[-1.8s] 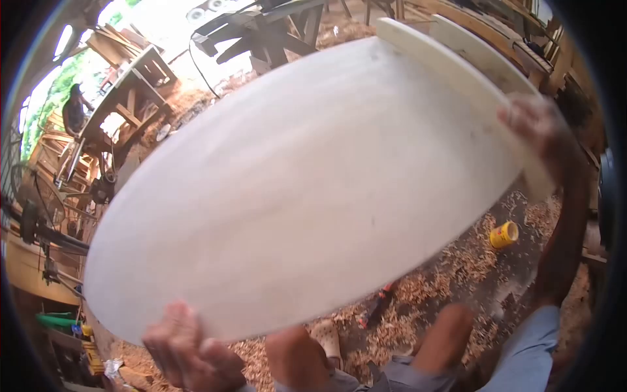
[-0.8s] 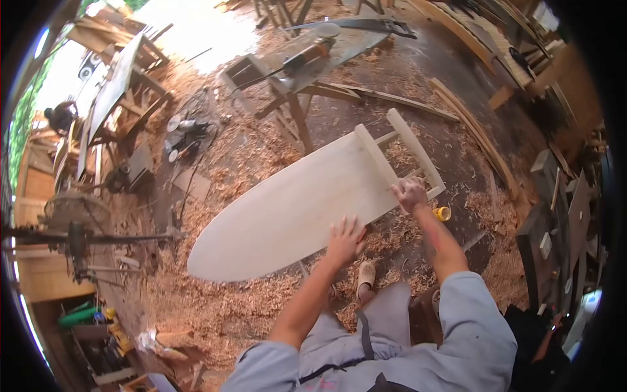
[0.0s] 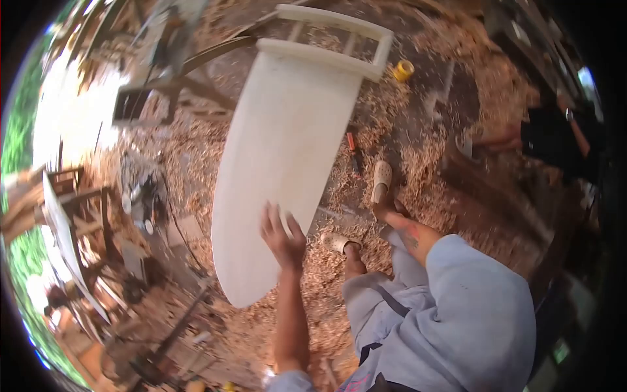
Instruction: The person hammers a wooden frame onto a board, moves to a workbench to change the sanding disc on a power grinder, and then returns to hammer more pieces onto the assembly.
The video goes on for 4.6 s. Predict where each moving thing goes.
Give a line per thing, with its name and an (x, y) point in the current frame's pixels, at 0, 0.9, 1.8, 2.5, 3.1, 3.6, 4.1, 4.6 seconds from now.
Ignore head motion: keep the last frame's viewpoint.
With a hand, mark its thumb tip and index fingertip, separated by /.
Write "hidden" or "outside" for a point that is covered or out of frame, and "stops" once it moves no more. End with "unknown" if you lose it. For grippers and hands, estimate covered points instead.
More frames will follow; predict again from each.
pale wooden ironing board with frame: (289, 147) (289, 147) (310, 155) (327, 158) (328, 151) (320, 153) (292, 168) (299, 150)
claw hammer with orange and black handle: (354, 149) (352, 134) (418, 28) (305, 1) outside (307, 17) (289, 14) (294, 23)
left hand: (289, 214)/(274, 201) (264, 133)/(250, 120) (265, 70)/(248, 73) (268, 70)/(258, 79) (269, 71)/(260, 78) (268, 72)/(258, 80) (273, 81)/(260, 82) (275, 69)/(259, 71)
right hand: (373, 200)/(387, 187) (348, 142)/(348, 143) (426, 47)/(425, 48) (322, 41)/(328, 40) (324, 33)/(333, 39) (317, 59)/(325, 64) (304, 53)/(310, 59) (307, 32)/(313, 36)

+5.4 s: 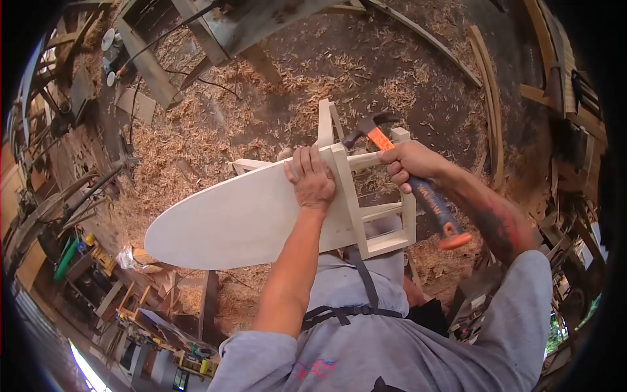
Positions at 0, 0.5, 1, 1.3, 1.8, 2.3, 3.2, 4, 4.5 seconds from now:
pale wooden ironing board with frame: (284, 211) (263, 216) (329, 241) (336, 248) (472, 358) stops
claw hammer with orange and black handle: (404, 169) (375, 171) (405, 231) (410, 274) (407, 307) (393, 335) (458, 321) (457, 333) (452, 321)
left hand: (323, 160)/(312, 144) (323, 162)/(315, 144) (330, 152)/(333, 142) (313, 143)/(319, 124) (478, 222)/(488, 217) (464, 299)/(485, 292) stops
right hand: (382, 152)/(387, 158) (357, 170)/(366, 174) (398, 233)/(401, 229) (407, 276)/(408, 274) (403, 311)/(402, 310) (397, 335)/(393, 331) (457, 321)/(460, 320) (463, 331)/(457, 327) (457, 321)/(449, 320)

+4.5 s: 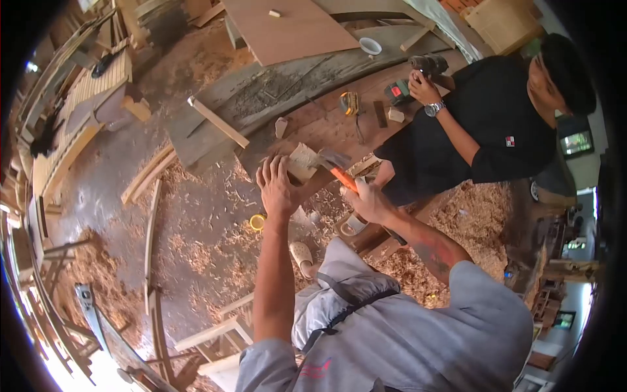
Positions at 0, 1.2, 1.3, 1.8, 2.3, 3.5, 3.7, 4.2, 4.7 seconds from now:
claw hammer with orange and black handle: (353, 186) (336, 174) (341, 169) (351, 151) (336, 168) (411, 315) (409, 306) (402, 284) (366, 240)
small metal nail: hidden hidden hidden hidden hidden (329, 57) (328, 54) (256, 162) (214, 300)
left hand: (309, 174)/(287, 149) (301, 172)/(276, 153) (305, 176)/(278, 157) (307, 180)/(280, 159) (301, 176)/(278, 156) (328, 59)/(328, 55) (325, 60)/(324, 53) (253, 175)/(256, 165) (219, 376)/(217, 375)
right hand: (345, 183)/(355, 187) (326, 173)/(340, 177) (329, 163)/(340, 172) (336, 151)/(348, 160) (330, 165)/(337, 162) (398, 307)/(401, 314) (395, 307)/(398, 314) (398, 286)/(402, 290) (341, 246)/(348, 248)

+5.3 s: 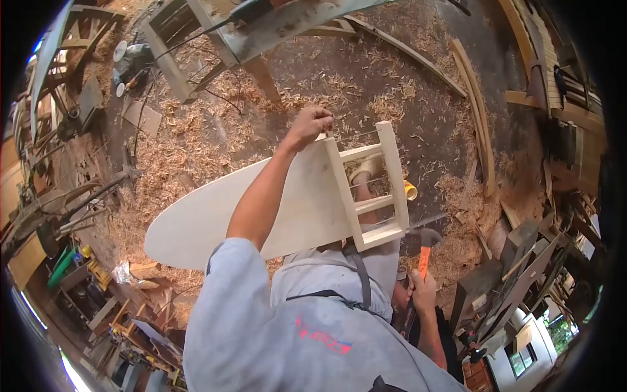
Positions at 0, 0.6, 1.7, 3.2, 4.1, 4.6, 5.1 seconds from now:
claw hammer with orange and black handle: (422, 269) (410, 130) (399, 117) (388, 135) (392, 118) (425, 91) (408, 103)
small metal nail: (326, 132) (330, 142) (335, 143) hidden hidden hidden hidden
left hand: (332, 119)/(334, 121) (327, 132)/(329, 133) (332, 143)/(333, 141) (336, 160)/(314, 132) (338, 153)/(309, 125) (339, 158)/(308, 130) (337, 154)/(304, 127)
right hand: (416, 267)/(414, 276) (408, 133)/(400, 105) (384, 132)/(373, 110) (390, 128)/(390, 113) (388, 121)/(392, 96) (407, 99)/(417, 74) (392, 113)/(397, 84)

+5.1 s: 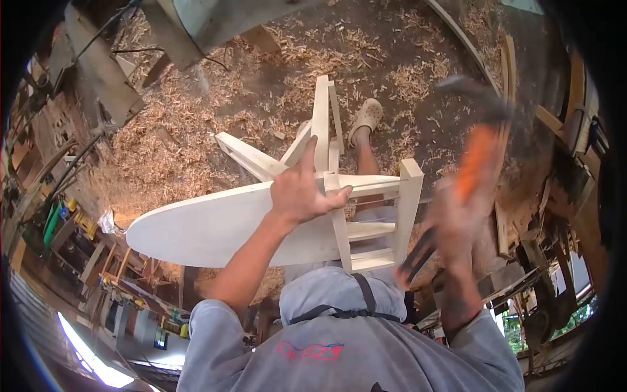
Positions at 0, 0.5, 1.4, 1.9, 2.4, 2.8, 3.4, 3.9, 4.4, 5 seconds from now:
pale wooden ironing board with frame: (274, 227) (265, 227) (263, 225) (260, 228) (258, 226) (264, 220) (274, 203) (257, 194) (250, 188) (255, 187)
claw hammer with orange and black handle: (468, 181) (375, 210) (370, 206) (372, 208) (369, 207) (423, 230) (387, 309) (403, 304) (406, 278) (391, 301)
left hand: (347, 188)/(308, 136) (347, 190)/(308, 138) (346, 187)/(304, 136) (347, 189)/(303, 135) (349, 187)/(303, 131) (342, 158)/(332, 150) (343, 172)/(337, 158) (357, 243)/(327, 228) (351, 245)/(353, 241) (340, 234)/(342, 229)
right hand: (442, 186)/(464, 138) (384, 216)/(384, 169) (375, 221)/(368, 176) (376, 220)/(372, 168) (376, 212)/(366, 164) (413, 236)/(439, 185) (378, 301)/(406, 277) (396, 300)/(401, 296) (402, 274)/(404, 271) (385, 289)/(387, 285)

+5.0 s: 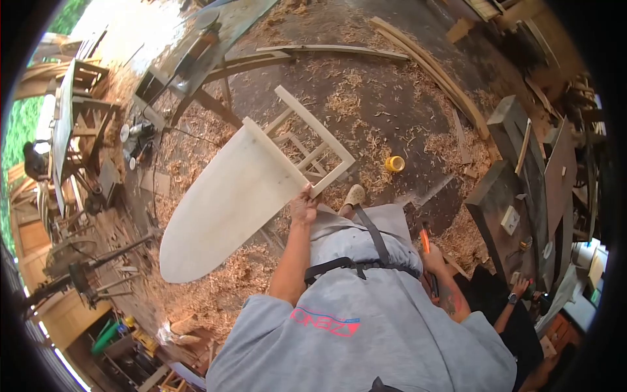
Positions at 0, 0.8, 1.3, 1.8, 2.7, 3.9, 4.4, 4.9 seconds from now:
pale wooden ironing board with frame: (245, 191) (240, 190) (240, 192) (238, 193) (241, 203) (221, 217) (219, 218) (228, 209)
claw hammer with orange and black handle: (426, 247) (503, 254) (518, 239) (519, 241) (474, 281) stops
left hand: (306, 184)/(308, 183) (334, 179)/(330, 172) (327, 192)/(321, 175) (241, 265)/(243, 270) (194, 268)/(198, 264) (192, 269)/(196, 268) (177, 267)/(170, 273) (227, 233)/(209, 224)
right hand: (422, 250)/(424, 248) (491, 251)/(499, 249) (494, 244)/(502, 242) (487, 233)/(497, 227) (394, 264)/(400, 254) (285, 297)/(290, 294) (297, 288)/(302, 286) (303, 291)/(311, 286)

